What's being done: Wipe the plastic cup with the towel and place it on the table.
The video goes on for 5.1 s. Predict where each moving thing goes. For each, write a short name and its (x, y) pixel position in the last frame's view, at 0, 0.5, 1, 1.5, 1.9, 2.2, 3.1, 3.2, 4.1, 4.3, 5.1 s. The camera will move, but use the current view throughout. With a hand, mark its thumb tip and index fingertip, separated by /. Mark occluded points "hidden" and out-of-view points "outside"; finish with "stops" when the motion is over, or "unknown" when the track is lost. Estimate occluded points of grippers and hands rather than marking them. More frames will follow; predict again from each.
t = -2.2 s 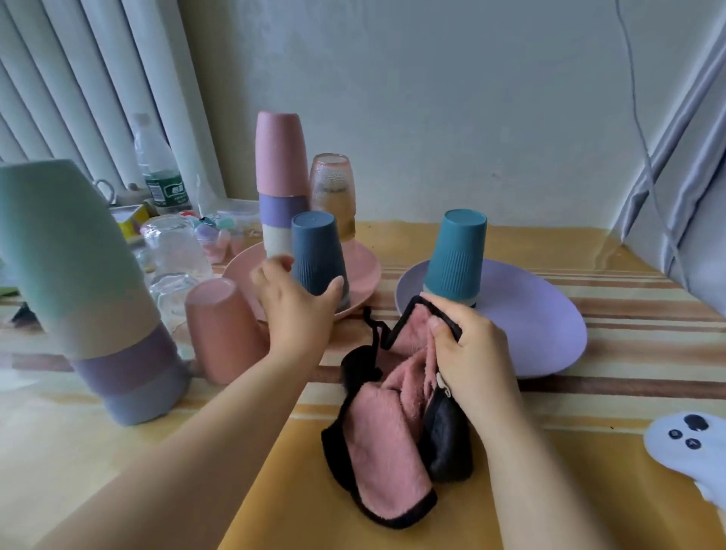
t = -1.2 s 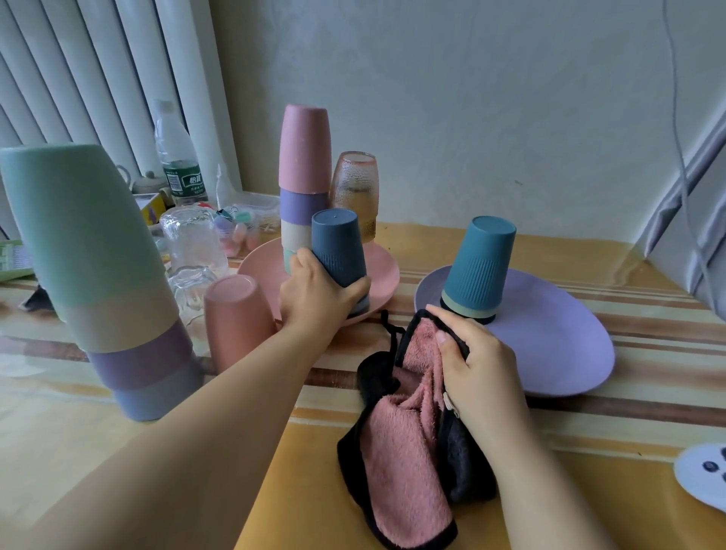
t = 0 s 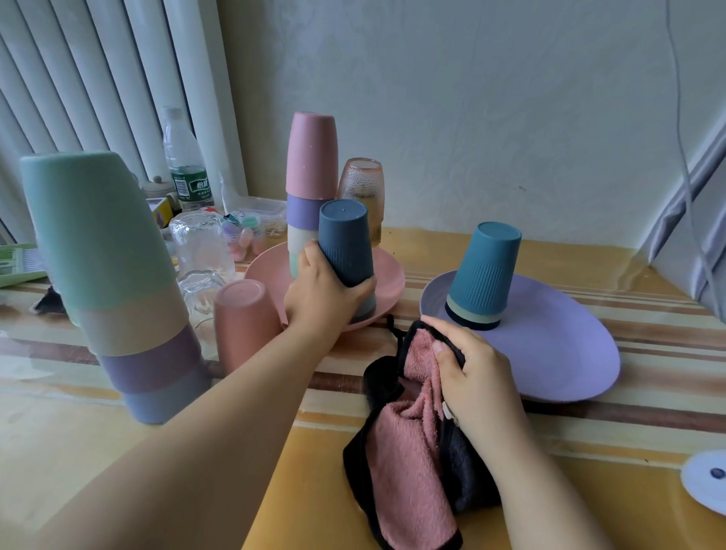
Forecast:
dark blue ribbed cup: (346, 242) (345, 178) (373, 320) (369, 322) (366, 300) (350, 286) (381, 322) (371, 314) (363, 321) (381, 332) (335, 303)
pink and black towel: (415, 442) (417, 439) (408, 442) (388, 438) (375, 437) (363, 441) (382, 432) (375, 437) (366, 449) (387, 436) (359, 452)
left hand: (372, 273)/(323, 254) (388, 224)/(325, 179) (397, 366)/(362, 324) (384, 364)/(393, 321) (357, 336)/(370, 314) (327, 310)/(329, 294) (359, 351)/(381, 332) (353, 338)/(373, 324) (383, 351)/(365, 314) (377, 364)/(389, 331) (341, 315)/(332, 297)
right hand: (438, 342)/(419, 315) (438, 339)/(437, 312) (413, 314)/(413, 293) (386, 320)/(388, 270) (406, 314)/(406, 271) (396, 332)/(393, 284) (422, 309)/(416, 273) (408, 321)/(393, 283) (399, 325)/(414, 272) (436, 319)/(438, 268) (378, 341)/(381, 304)

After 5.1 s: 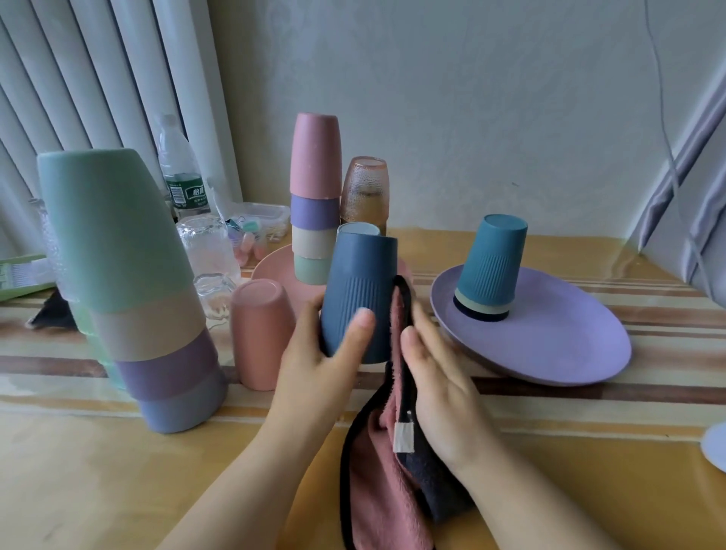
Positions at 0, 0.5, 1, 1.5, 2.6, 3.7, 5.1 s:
dark blue ribbed cup: (360, 295) (404, 333) (387, 318) (378, 307) (368, 295) (380, 301) (520, 193)
pink and black towel: (397, 442) (423, 433) (412, 441) (402, 445) (393, 449) (422, 444) (453, 400)
left hand: (371, 305)/(353, 291) (406, 366)/(410, 331) (387, 342)/(375, 317) (405, 338)/(378, 311) (386, 333)/(364, 292) (360, 301)/(376, 309) (528, 232)/(501, 200)
right hand: (405, 330)/(408, 293) (445, 298)/(430, 270) (424, 318)/(406, 282) (406, 325)/(419, 272) (389, 332)/(403, 281) (411, 323)/(406, 277) (507, 334)/(480, 292)

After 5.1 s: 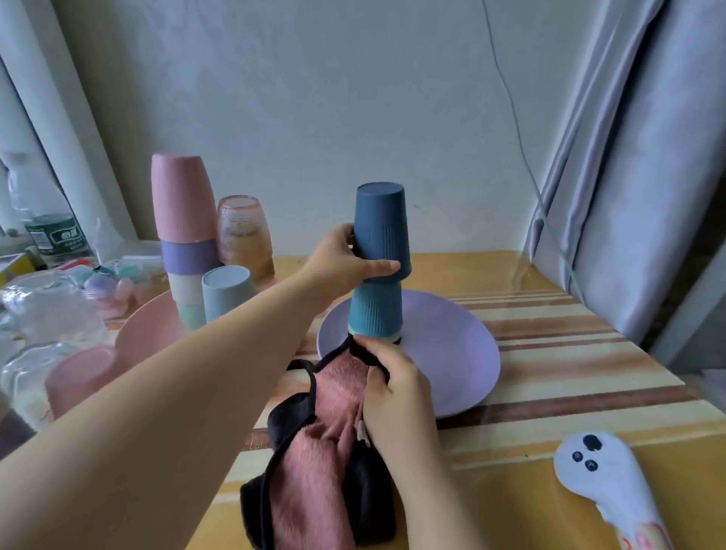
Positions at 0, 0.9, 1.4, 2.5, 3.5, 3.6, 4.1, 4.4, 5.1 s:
dark blue ribbed cup: (382, 230) (373, 285) stops
light blue ribbed cup: (228, 291) (228, 291) (230, 300) (239, 299) (225, 284) (233, 284) (277, 314) (276, 310) (208, 250)
gray ribbed cup: hidden hidden (257, 348) (266, 351) hidden hidden (306, 381) (305, 382) (237, 327)
pink and black towel: (321, 454) (304, 488) (292, 492) (293, 494) (282, 500) (262, 523) stops
left hand: (397, 266)/(374, 234) (257, 334)/(193, 311) (263, 334)/(214, 315) (267, 313)/(218, 314) (271, 316)/(212, 288) (278, 316)/(215, 283) (317, 356)/(263, 301) (318, 340)/(267, 309) (254, 288)/(196, 261)
right hand: (377, 374)/(347, 334) (366, 373)/(332, 341) (361, 374)/(325, 344) (361, 374)/(324, 347) (320, 371)/(318, 330) (285, 385)/(317, 320) (269, 394)/(314, 354) (265, 400)/(322, 369) (275, 391)/(329, 328)

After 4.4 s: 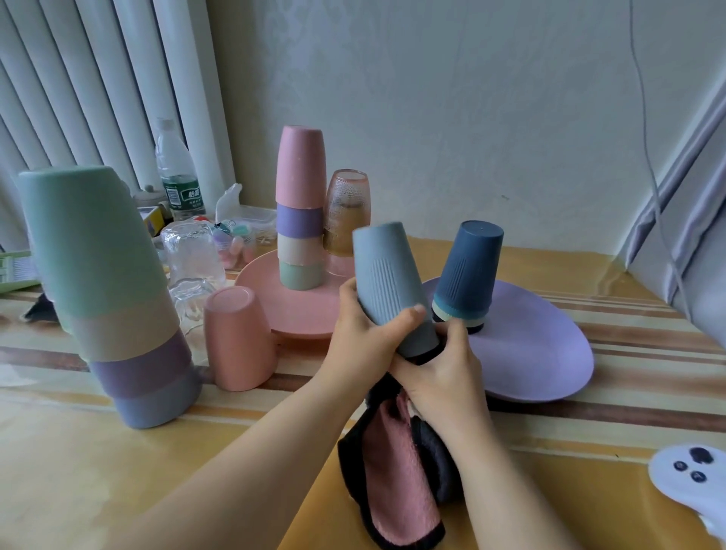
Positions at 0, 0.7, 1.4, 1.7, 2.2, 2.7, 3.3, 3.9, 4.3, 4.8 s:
light blue ribbed cup: (388, 276) (331, 215) (315, 196) (359, 284) (337, 313) (337, 308) (375, 332) (326, 294) (382, 330) (370, 314)
gray ribbed cup: (417, 341) (360, 285) (292, 287) stops
pink and black towel: (398, 451) (398, 451) (398, 451) (397, 435) (376, 384) (306, 389) (346, 420) (326, 419) (355, 439) (354, 420)
left hand: (426, 307)/(376, 275) (367, 254)/(319, 224) (345, 239)/(286, 194) (387, 340)/(346, 274) (359, 361)/(329, 315) (350, 351)/(331, 308) (376, 374)/(390, 332) (317, 324)/(342, 311) (357, 353)/(395, 345) (373, 362)/(360, 315)
right hand: (373, 353)/(421, 336) (381, 347)/(429, 300) (401, 356)/(428, 316) (397, 351)/(443, 345) (437, 309)/(434, 344) (379, 305)/(359, 303) (409, 311)/(408, 269) (359, 339)/(362, 302) (420, 305)/(390, 293) (409, 311)/(417, 276)

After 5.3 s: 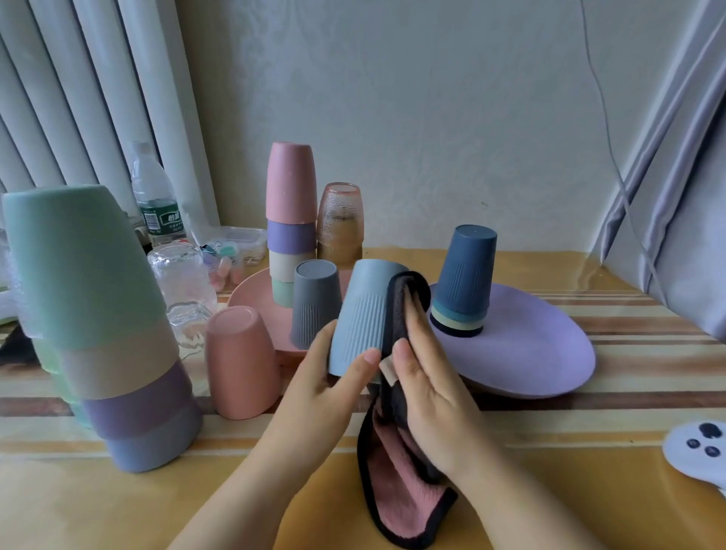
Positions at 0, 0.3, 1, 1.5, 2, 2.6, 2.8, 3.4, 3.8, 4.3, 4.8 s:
light blue ribbed cup: (363, 315) (399, 336) (345, 307) (392, 346) (364, 312) (374, 340) (383, 341) (334, 318) (369, 362) (369, 340) (345, 302)
pink and black towel: (402, 425) (426, 426) (399, 440) (426, 422) (409, 430) (415, 425) (420, 431) (395, 447) (417, 427) (415, 429) (402, 433)
left hand: (382, 343)/(376, 319) (382, 365)/(408, 335) (349, 321)/(344, 313) (392, 374)/(400, 344) (330, 321)/(322, 311) (392, 370)/(387, 346) (382, 369)/(397, 356) (368, 361)/(350, 324) (392, 418)/(372, 334) (377, 388)/(383, 341) (319, 326)/(327, 303)
right hand: (397, 335)/(402, 287) (435, 308)/(435, 282) (374, 350)/(385, 293) (440, 309)/(442, 280) (400, 334)/(402, 291) (410, 319)/(419, 277) (435, 319)/(428, 286) (363, 363)/(364, 304) (414, 330)/(400, 298) (407, 333)/(401, 289) (373, 356)/(376, 300)

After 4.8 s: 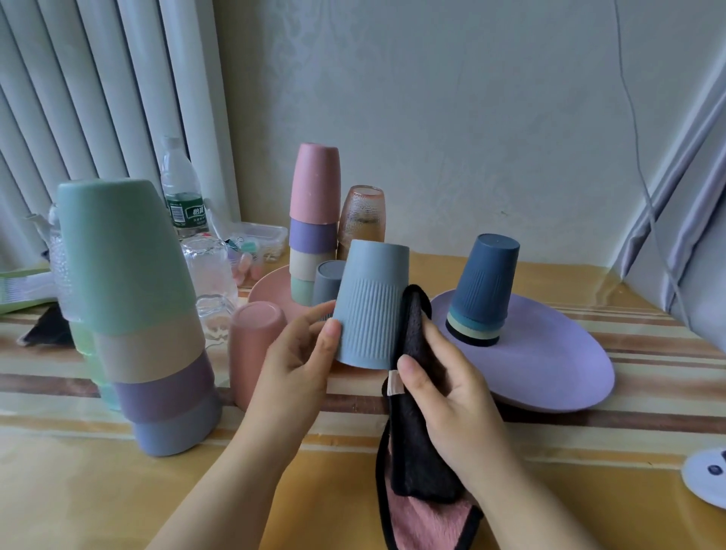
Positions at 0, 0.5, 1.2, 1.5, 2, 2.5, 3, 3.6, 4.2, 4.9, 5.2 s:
light blue ribbed cup: (371, 304) (404, 346) (389, 348) (428, 280) (516, 211) (495, 265) stops
gray ribbed cup: (328, 281) (328, 281) (328, 281) (328, 281) (328, 281) (328, 281) (328, 281) (376, 274) (413, 295) (437, 333) (412, 322)
pink and black towel: (420, 437) (436, 437) (436, 448) (442, 436) (448, 415) (446, 414) (445, 435) (441, 424) (424, 425) (436, 455) (427, 453)
left hand: (343, 326)/(350, 304) (402, 379)/(404, 350) (408, 391)/(378, 348) (440, 324)/(409, 287) (523, 253)/(499, 229) (506, 299)/(472, 271) (360, 332)/(315, 298) (368, 313)/(333, 297) (399, 342)/(392, 327) (393, 361)/(377, 330) (373, 323)/(364, 312)
right hand: (395, 359)/(399, 304) (451, 336)/(443, 302) (461, 358)/(447, 327) (488, 357)/(469, 325) (488, 354)/(468, 322) (490, 352)/(474, 321) (470, 353)/(459, 318) (457, 357)/(446, 322) (409, 348)/(404, 289) (435, 337)/(399, 343) (418, 343)/(398, 333)

